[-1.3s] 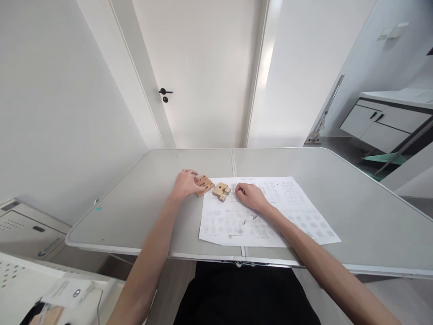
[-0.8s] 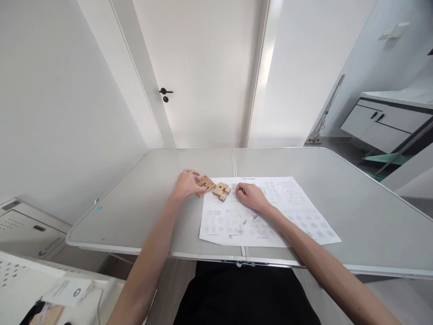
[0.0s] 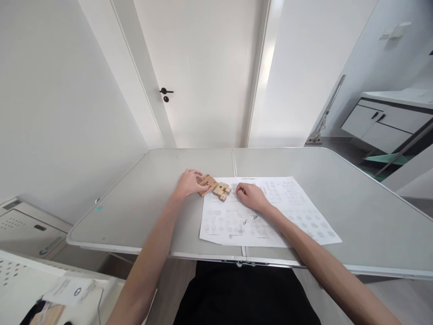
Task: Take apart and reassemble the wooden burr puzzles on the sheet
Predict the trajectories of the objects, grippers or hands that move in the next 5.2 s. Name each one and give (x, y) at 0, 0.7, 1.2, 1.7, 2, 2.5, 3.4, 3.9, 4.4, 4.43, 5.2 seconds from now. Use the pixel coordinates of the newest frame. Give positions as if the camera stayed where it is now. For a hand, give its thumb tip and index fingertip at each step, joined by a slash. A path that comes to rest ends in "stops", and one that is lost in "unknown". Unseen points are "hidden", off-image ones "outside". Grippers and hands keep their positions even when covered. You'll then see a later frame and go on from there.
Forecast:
darker flat-slat wooden burr puzzle: (208, 185) (219, 180) (254, 180) (247, 182) (245, 181) (253, 181) (251, 186) (249, 183) (249, 183) (249, 183) (245, 180)
left hand: (209, 187)/(204, 183) (220, 183)/(217, 180) (250, 178)/(250, 173) (244, 176)/(239, 181) (236, 169)/(237, 175) (245, 178)/(245, 184) (245, 186)/(244, 188) (240, 177)/(243, 182) (237, 174)/(240, 180) (237, 174)/(240, 180) (231, 172)/(235, 177)
right hand: (241, 191)/(238, 195) (235, 181)/(232, 178) (250, 169)/(245, 170) (243, 175)/(239, 175) (245, 172)/(240, 173) (255, 166)/(251, 173) (252, 167)/(244, 176) (253, 168)/(245, 176) (251, 168)/(247, 176) (251, 168)/(248, 177) (246, 173)/(251, 183)

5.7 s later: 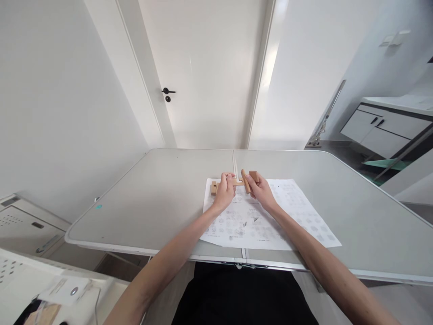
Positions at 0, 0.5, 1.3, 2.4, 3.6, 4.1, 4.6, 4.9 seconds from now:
left hand: (232, 174)/(235, 178) (235, 177)/(236, 180) (242, 179)/(240, 187) (242, 178)/(241, 187) (242, 180)/(242, 182) (241, 183)/(241, 185) (243, 187)/(243, 189) (244, 190)/(246, 189)
right hand: (246, 176)/(250, 183) (242, 179)/(244, 180) (247, 178)/(245, 182) (247, 178)/(249, 186) (262, 166)/(258, 168) (271, 163)/(262, 169) (257, 170)/(254, 174) (253, 172)/(247, 176)

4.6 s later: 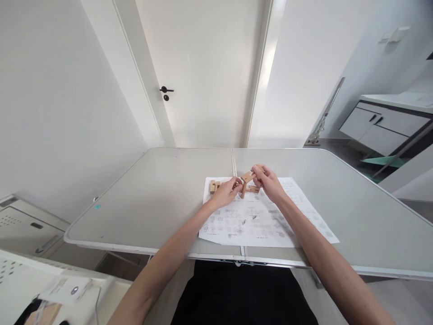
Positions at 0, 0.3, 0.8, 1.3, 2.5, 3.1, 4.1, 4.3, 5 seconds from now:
left hand: (242, 186)/(242, 187) (243, 188)/(245, 188) (242, 188)/(245, 189) (242, 188)/(245, 189) (244, 189)/(244, 189) (244, 187)/(244, 188) (242, 178)/(242, 183) (238, 173)/(241, 185) (246, 187)/(242, 187)
right hand: (255, 168)/(253, 172) (252, 171)/(245, 174) (248, 174)/(243, 176) (249, 173)/(244, 175) (247, 179)/(244, 181) (247, 179)/(245, 182) (245, 178)/(245, 184) (245, 179)/(248, 185) (244, 180)/(244, 183)

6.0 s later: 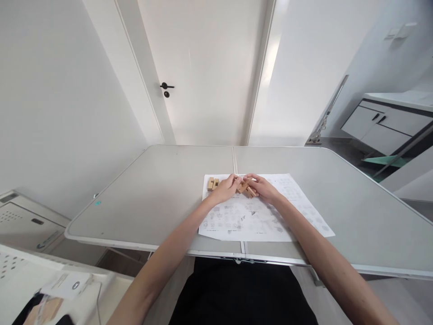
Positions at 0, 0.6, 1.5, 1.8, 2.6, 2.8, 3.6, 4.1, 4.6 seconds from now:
darker flat-slat wooden burr puzzle: (246, 187) (247, 184) (261, 168) (276, 171) stops
pale block wooden burr puzzle: (213, 183) (213, 183) (213, 183) (213, 183) (213, 183) (218, 185) (215, 185) (216, 187) (221, 191)
left hand: (241, 178)/(241, 185) (243, 174)/(240, 180) (229, 167)/(230, 174) (229, 169)/(231, 176) (218, 173)/(217, 179) (217, 185)/(216, 182) (217, 197)/(214, 177) (222, 199)/(220, 179) (221, 205)/(223, 183)
right hand: (244, 179)/(245, 181) (246, 178)/(246, 183) (263, 166)/(266, 171) (277, 164)/(279, 171) (252, 171)/(253, 172) (242, 179)/(242, 180) (234, 192)/(232, 188) (232, 194)/(230, 188) (227, 200)/(227, 184)

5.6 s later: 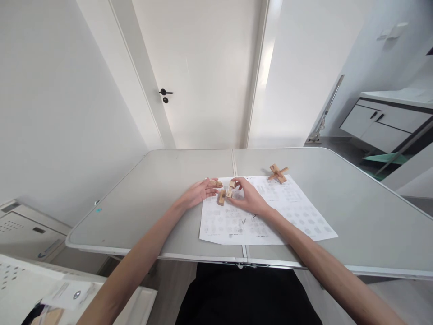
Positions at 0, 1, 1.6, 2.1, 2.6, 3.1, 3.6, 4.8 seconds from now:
left hand: (211, 178)/(221, 181) (217, 183)/(222, 187) (217, 182)/(225, 189) (222, 188)/(228, 194) (224, 190)/(228, 199) (227, 193)/(227, 202) (227, 193)/(228, 203) (228, 193)/(231, 201)
right hand: (229, 198)/(231, 183) (228, 198)/(228, 180) (227, 199)/(227, 181) (225, 201)/(226, 183) (224, 201)/(223, 183) (226, 202)/(223, 186) (224, 206)/(222, 182) (225, 203)/(224, 186)

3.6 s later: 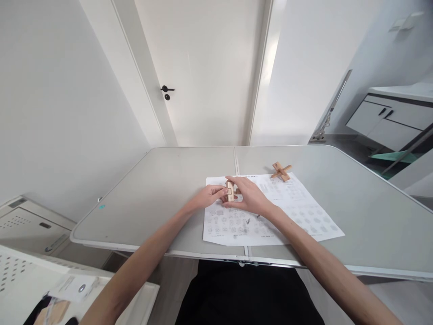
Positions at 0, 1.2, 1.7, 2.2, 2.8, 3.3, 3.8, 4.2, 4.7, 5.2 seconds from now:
pale block wooden burr puzzle: (230, 191) (230, 191) (223, 184) (221, 184) (215, 180) (219, 183) (223, 184) (224, 186) stops
left hand: (229, 190)/(229, 200) (230, 191)/(233, 199) (221, 180)/(223, 186) (218, 178)/(218, 186) (212, 174)/(213, 182) (216, 177)/(220, 177) (218, 178)/(219, 177) (222, 183)/(221, 181) (223, 185)/(222, 186) (232, 201)/(227, 182)
right hand: (225, 204)/(223, 179) (226, 201)/(225, 183) (224, 201)/(226, 176) (226, 210)/(224, 191) (237, 178)/(232, 193) (234, 184)/(231, 186) (233, 185)/(233, 192) (232, 186)/(233, 189) (229, 193)/(232, 192) (231, 189)/(233, 190)

